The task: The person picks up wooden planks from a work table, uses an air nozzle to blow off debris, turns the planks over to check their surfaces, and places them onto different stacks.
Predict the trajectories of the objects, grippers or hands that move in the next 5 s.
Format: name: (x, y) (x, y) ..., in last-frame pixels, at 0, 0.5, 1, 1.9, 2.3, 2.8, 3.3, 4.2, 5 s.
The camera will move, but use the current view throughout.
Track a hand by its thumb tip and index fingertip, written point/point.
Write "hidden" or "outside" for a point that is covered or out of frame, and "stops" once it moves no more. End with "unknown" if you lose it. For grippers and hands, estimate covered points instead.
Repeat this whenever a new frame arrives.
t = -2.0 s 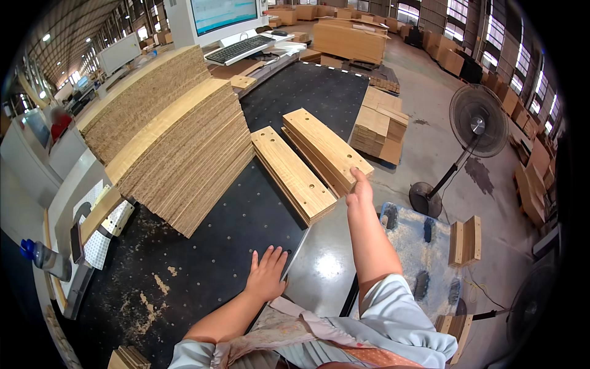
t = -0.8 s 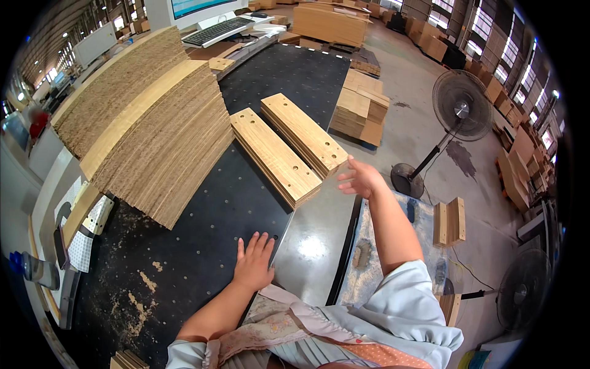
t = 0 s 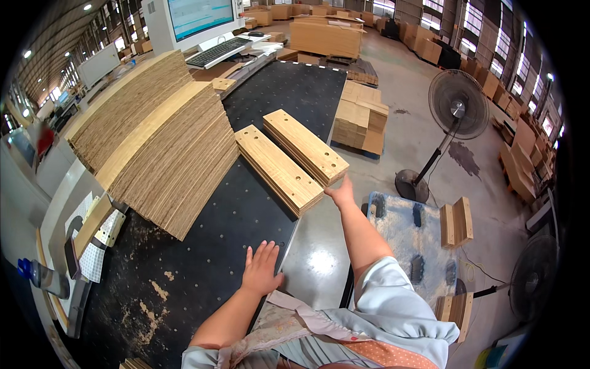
brass air blow gun: hidden hidden hidden outside outside outside hidden outside (244, 364)
right hand: (322, 189)/(344, 172) (321, 190)/(342, 172) (324, 225)/(335, 218) (208, 343)/(198, 344) (215, 317)/(210, 318) (220, 332)/(213, 333) (203, 346)/(198, 347) (215, 327)/(211, 327) (271, 249)/(269, 241)

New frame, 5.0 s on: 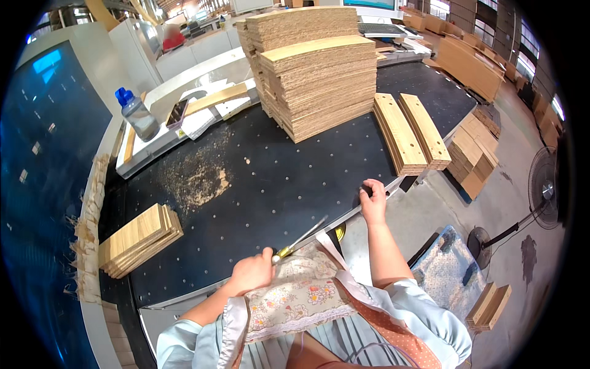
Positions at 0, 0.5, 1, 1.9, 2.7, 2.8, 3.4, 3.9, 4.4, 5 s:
brass air blow gun: (285, 253) (287, 226) (298, 224) (289, 209) (286, 206) (288, 205) (317, 128) (356, 134) (249, 185) (209, 273)
left hand: (274, 266)/(265, 257) (279, 243)/(271, 235) (286, 246)/(279, 239) (284, 235)/(277, 227) (283, 233)/(274, 226) (283, 232)/(274, 225) (304, 154)/(293, 143) (340, 163)/(331, 151) (241, 206)/(231, 197) (209, 299)/(200, 291)
right hand: (362, 191)/(365, 182) (379, 172)/(384, 158) (381, 148)/(382, 142) (401, 148)/(416, 138) (401, 152)/(413, 135) (402, 152)/(414, 135) (398, 151)/(412, 134) (396, 149)/(410, 133) (399, 149)/(414, 132) (400, 145)/(411, 135)

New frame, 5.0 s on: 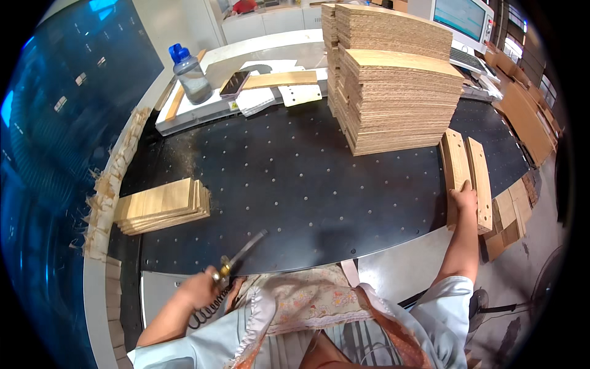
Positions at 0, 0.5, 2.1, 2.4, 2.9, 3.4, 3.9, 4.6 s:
brass air blow gun: (225, 269) (200, 283) (292, 214) (348, 244) (288, 229) (234, 248) (189, 293) hidden
left hand: (216, 287)/(210, 276) (194, 303)/(186, 292) (278, 241)/(277, 223) (323, 256)/(322, 242) (279, 247)/(274, 233) (236, 265)/(227, 252) (196, 300)/(194, 290) (192, 300)/(196, 297)
right hand: (453, 192)/(466, 186) (454, 190)/(468, 180) (449, 198)/(467, 183) (449, 200)/(468, 181) (449, 196)/(468, 183) (454, 191)/(473, 174) (456, 206)/(462, 192) (460, 153)/(472, 157)

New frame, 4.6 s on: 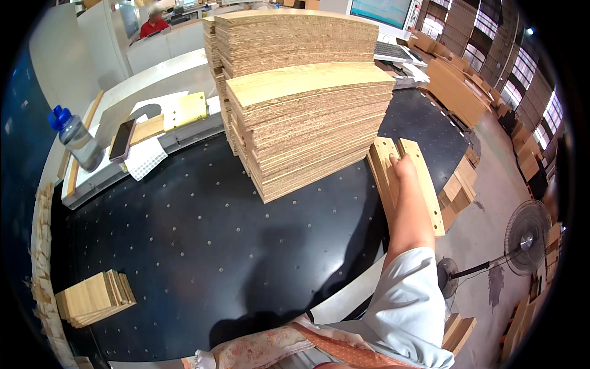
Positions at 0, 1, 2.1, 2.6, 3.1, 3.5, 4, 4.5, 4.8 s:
brass air blow gun: hidden outside outside outside outside (96, 366) stops
drilled wooden planks: hidden (138, 177) (138, 177) (138, 177) (138, 177) (138, 177) (146, 180) (177, 220) (192, 243)
plain wooden plank: (84, 295) (84, 295) (84, 295) (84, 295) (84, 295) (84, 295) (84, 295) (84, 295) (89, 282)
left hand: outside outside outside (126, 368)/(120, 367) (136, 365)/(132, 367) (115, 321)/(111, 318) (109, 198)/(109, 197) (124, 241)/(127, 227) (96, 298)/(85, 257)
right hand: (389, 157)/(404, 157) (386, 157)/(398, 139) (199, 275)/(191, 255) (206, 266)/(195, 250) (205, 270)/(194, 254) (197, 272)/(188, 249) (190, 172)/(201, 156) (243, 227)/(250, 201) (272, 278)/(270, 256)

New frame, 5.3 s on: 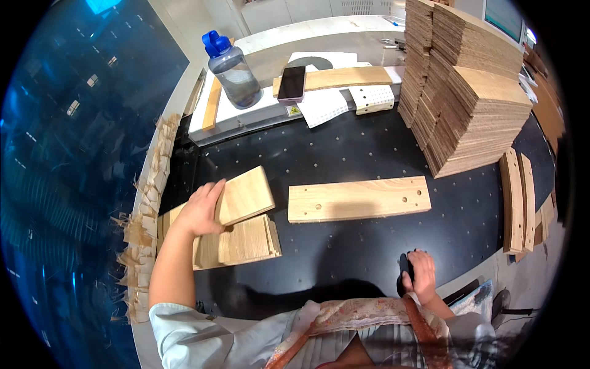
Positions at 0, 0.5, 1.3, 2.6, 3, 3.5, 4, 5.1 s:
plain wooden plank: (221, 204) (236, 157) (223, 148) (226, 149) (226, 147) (201, 155) stops
left hand: (222, 230)/(223, 183) (243, 165)/(252, 143) (227, 139)/(226, 146) (231, 143)/(228, 146) (226, 144)/(228, 143) (271, 228)/(283, 197) (360, 322)/(362, 310) (346, 330)/(358, 313)
right hand: (407, 274)/(411, 256) (409, 273)/(411, 263) (411, 272)/(415, 266) (410, 273)/(412, 271) (401, 276)/(403, 265) (402, 274)/(405, 261) (408, 263)/(411, 251) (403, 269)/(407, 257)

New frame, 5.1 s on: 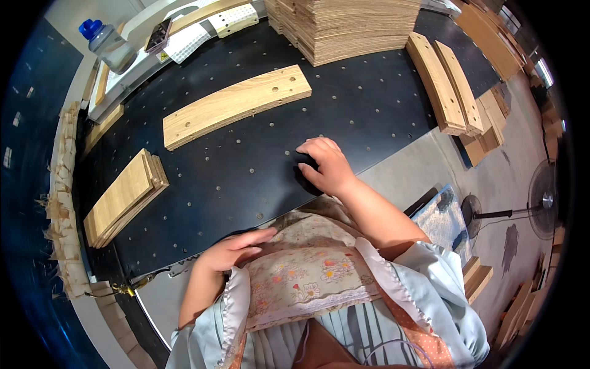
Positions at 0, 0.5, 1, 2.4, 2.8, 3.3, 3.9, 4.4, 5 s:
left hand: (260, 252)/(271, 231) (217, 253)/(217, 231) (193, 244)/(188, 236) (194, 244)/(191, 236) (194, 245)/(189, 237) (186, 252)/(179, 245) (247, 262)/(251, 236) (255, 260)/(256, 236) (267, 265)/(290, 260)
right hand: (303, 166)/(302, 150) (301, 174)/(298, 153) (310, 182)/(303, 159) (320, 189)/(309, 164) (318, 187)/(309, 163) (323, 169)/(314, 148) (317, 158)/(306, 140) (318, 167)/(307, 147) (302, 188)/(298, 163)

